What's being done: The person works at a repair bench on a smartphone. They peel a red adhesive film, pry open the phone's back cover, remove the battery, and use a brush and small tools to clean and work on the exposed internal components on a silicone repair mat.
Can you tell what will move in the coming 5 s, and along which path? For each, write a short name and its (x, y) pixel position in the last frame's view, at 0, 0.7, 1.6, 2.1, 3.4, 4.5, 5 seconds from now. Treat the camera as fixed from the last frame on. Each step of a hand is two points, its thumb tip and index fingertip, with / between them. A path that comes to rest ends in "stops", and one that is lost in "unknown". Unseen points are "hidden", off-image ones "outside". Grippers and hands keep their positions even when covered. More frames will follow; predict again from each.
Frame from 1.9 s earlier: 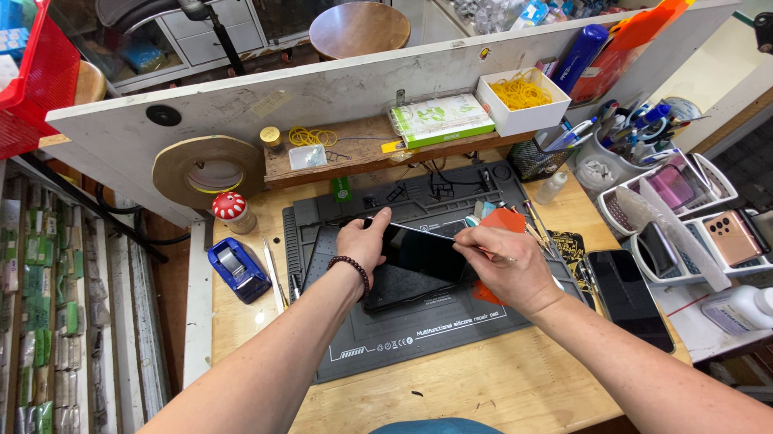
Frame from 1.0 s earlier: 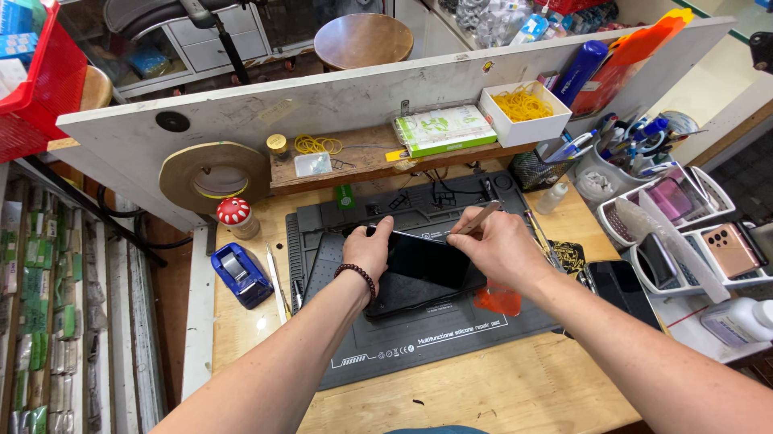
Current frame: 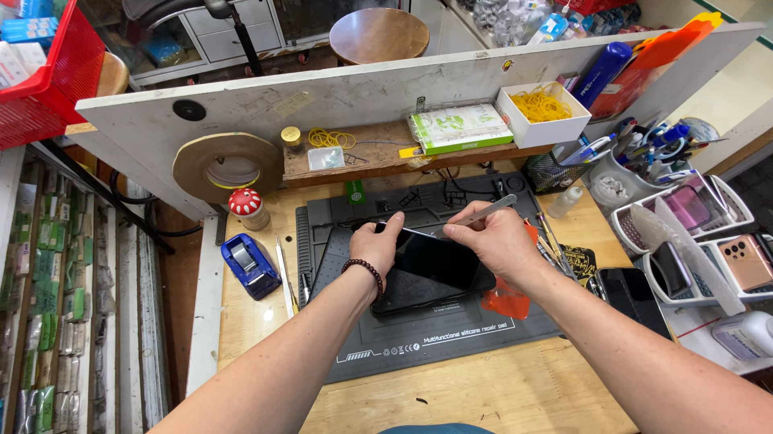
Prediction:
black smartphone: (430, 258) (428, 258) (416, 253) (421, 254) (421, 254) (415, 253) (421, 252)
flat metal pry tool: (487, 211) (486, 231) (446, 234) (455, 208) (430, 201) (396, 219) (486, 226)
left hand: (400, 214)/(397, 235) (400, 214)/(396, 235) (398, 214)/(395, 233) (401, 228)/(399, 235) (407, 233)/(401, 235) (407, 235)/(397, 232) (404, 274)/(391, 251)
right hand: (448, 230)/(448, 230) (450, 241)/(452, 240) (423, 237)/(430, 233) (424, 225)/(428, 227) (403, 220)/(405, 218) (388, 224)/(396, 220) (454, 230)/(451, 232)

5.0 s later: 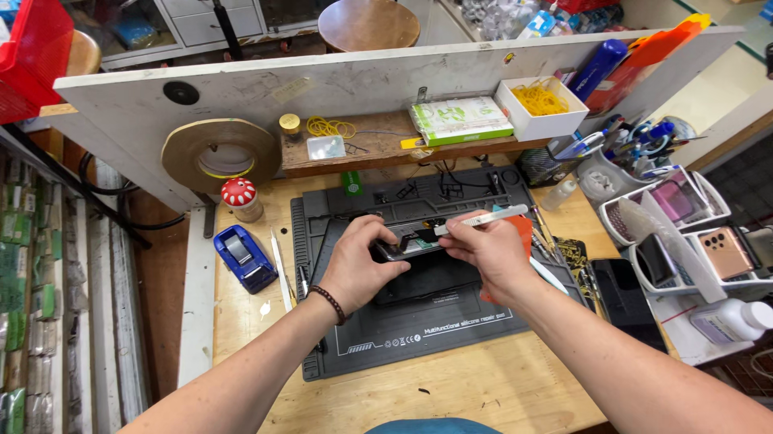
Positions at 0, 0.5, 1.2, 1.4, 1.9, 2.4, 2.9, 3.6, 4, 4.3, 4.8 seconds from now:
black smartphone: (422, 244) (419, 253) (435, 262) stops
flat metal pry tool: (486, 218) (486, 235) (531, 232) (543, 230) (549, 232) (551, 230) hidden hidden hidden hidden hidden
small precision screwdriver: hidden hidden hidden hidden hidden hidden (538, 219) (535, 220) (538, 216) (562, 221) (554, 219)
left hand: (404, 266)/(391, 243) (403, 289)/(398, 264) (405, 306)/(405, 238) (410, 303)/(402, 236) (412, 299)/(393, 244) stops
right hand: (453, 222)/(450, 224) (458, 236)/(454, 237) (500, 246)/(502, 242) (536, 263)/(541, 258) (556, 256)/(561, 255) (549, 241)/(550, 234) (515, 251)/(535, 249) (528, 233)/(542, 240) (542, 222)/(543, 222) (555, 221)/(549, 214) (545, 228)/(549, 226)

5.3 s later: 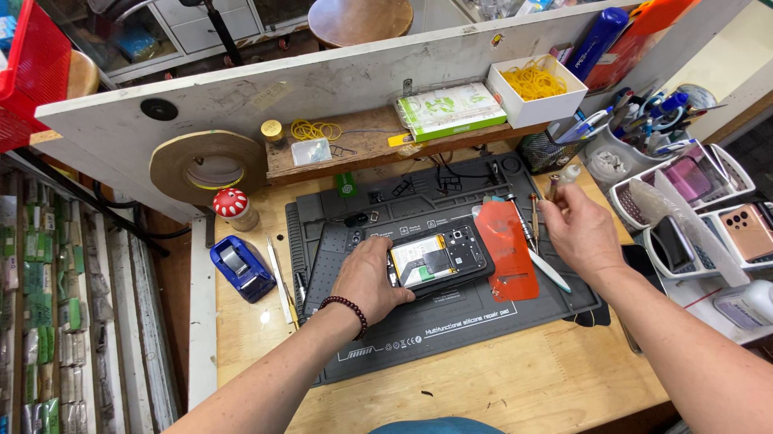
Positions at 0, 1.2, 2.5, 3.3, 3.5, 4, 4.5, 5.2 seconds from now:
small precision screwdriver: (552, 193) (477, 221) (449, 227) (442, 226) (446, 224) (447, 224) (453, 229) (454, 232)
dark phone back cover: (327, 260) (327, 260) (327, 260) (338, 273) (341, 293) (343, 304) stops
left hand: (411, 298)/(389, 247) (413, 296)/(387, 247) (412, 296)/(388, 244) (326, 259)/(317, 245) (327, 280)/(320, 268) (315, 229)/(317, 226) (326, 232)/(325, 231) (308, 227)/(311, 222)
right hand: (543, 207)/(556, 205) (469, 230)/(475, 215) (450, 227)/(441, 216) (445, 223)/(440, 220) (450, 222)/(445, 217) (452, 220)/(447, 215) (455, 226)/(450, 221) (456, 227)/(452, 222)

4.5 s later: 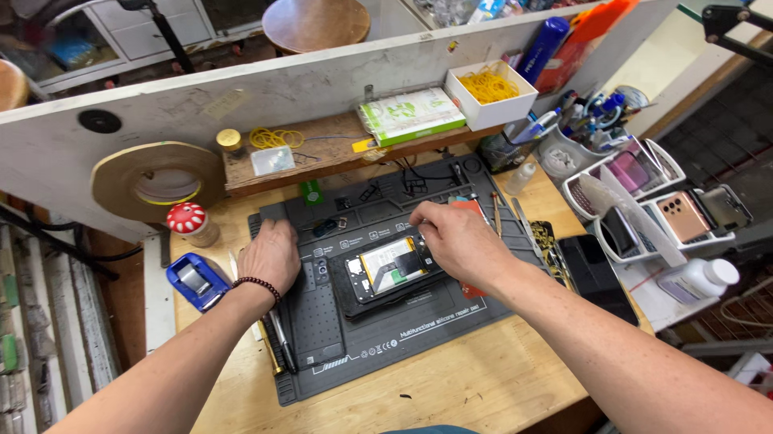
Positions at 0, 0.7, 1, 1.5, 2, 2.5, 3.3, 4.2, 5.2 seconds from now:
small precision screwdriver: (419, 229) (420, 231) (421, 231) (420, 232) (421, 232) (425, 237) (426, 234) (436, 221) (438, 222)
left hand: (293, 239)/(291, 239) (273, 236)/(276, 231) (280, 245)/(280, 239) (279, 242)/(280, 243) (315, 225)/(310, 226) (362, 210)/(362, 212) (369, 209)/(367, 209) (403, 255)/(401, 253) (272, 242)/(273, 234)
right hand: (421, 226)/(416, 221) (422, 226)/(418, 222) (425, 228)/(421, 224) (423, 229)/(420, 223) (424, 229)/(419, 224) (427, 239)/(421, 226) (425, 234)/(428, 229) (443, 232)/(425, 217) (432, 223)/(426, 211)

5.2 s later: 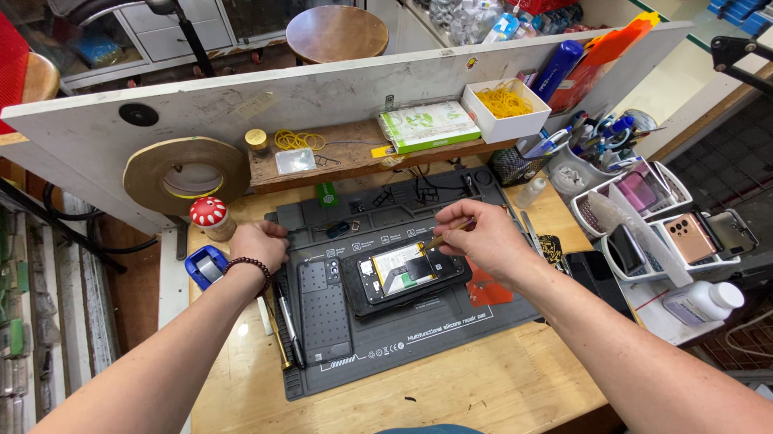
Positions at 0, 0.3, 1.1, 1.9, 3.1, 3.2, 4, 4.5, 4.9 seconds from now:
small precision screwdriver: (449, 231) (457, 228) (450, 224) (426, 218) (419, 208) (413, 213) (442, 209) (447, 213) (447, 224)
left hand: (284, 243)/(286, 235) (281, 239)/(285, 233) (400, 300)/(386, 248) (401, 301)/(384, 256) (400, 299)/(383, 253) (401, 298)/(385, 255) (405, 303)/(383, 238) (406, 253)/(408, 236) (419, 240)/(426, 219)
right hand: (443, 233)/(438, 221) (452, 225)/(447, 213) (443, 222)/(443, 211) (421, 216)/(426, 213) (426, 218)/(407, 204) (417, 211)/(410, 206) (444, 211)/(432, 201) (445, 215)/(437, 203) (449, 216)/(446, 203)

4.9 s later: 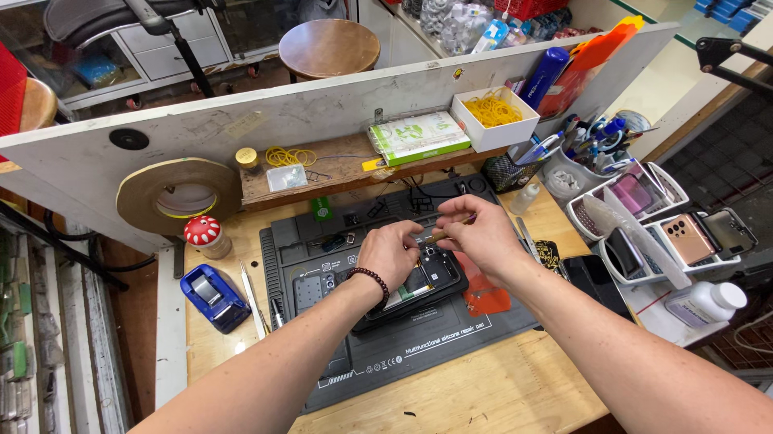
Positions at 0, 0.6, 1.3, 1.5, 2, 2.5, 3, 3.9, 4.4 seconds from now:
black smartphone: (419, 277) (419, 277) (419, 277) (419, 277) (410, 275) (408, 265) (402, 251) (404, 254) (410, 257)
small precision screwdriver: (442, 233) (450, 228) (429, 229) (430, 228) (432, 223) (425, 222) (415, 205) (429, 211) (447, 204)
left hand: (414, 250)/(421, 229) (290, 250)/(280, 233) (283, 250)/(282, 230) (292, 245)/(287, 229) (417, 323)/(393, 249) (411, 306)/(390, 247) (401, 295)/(382, 231) (407, 287)/(389, 236) (406, 231)/(413, 220)
right hand: (443, 225)/(440, 212) (449, 223)/(442, 212) (434, 229)/(423, 218) (428, 222)/(430, 219) (429, 220)/(431, 213) (424, 218)/(424, 212) (422, 198)/(404, 194) (438, 212)/(423, 204) (447, 205)/(440, 196)

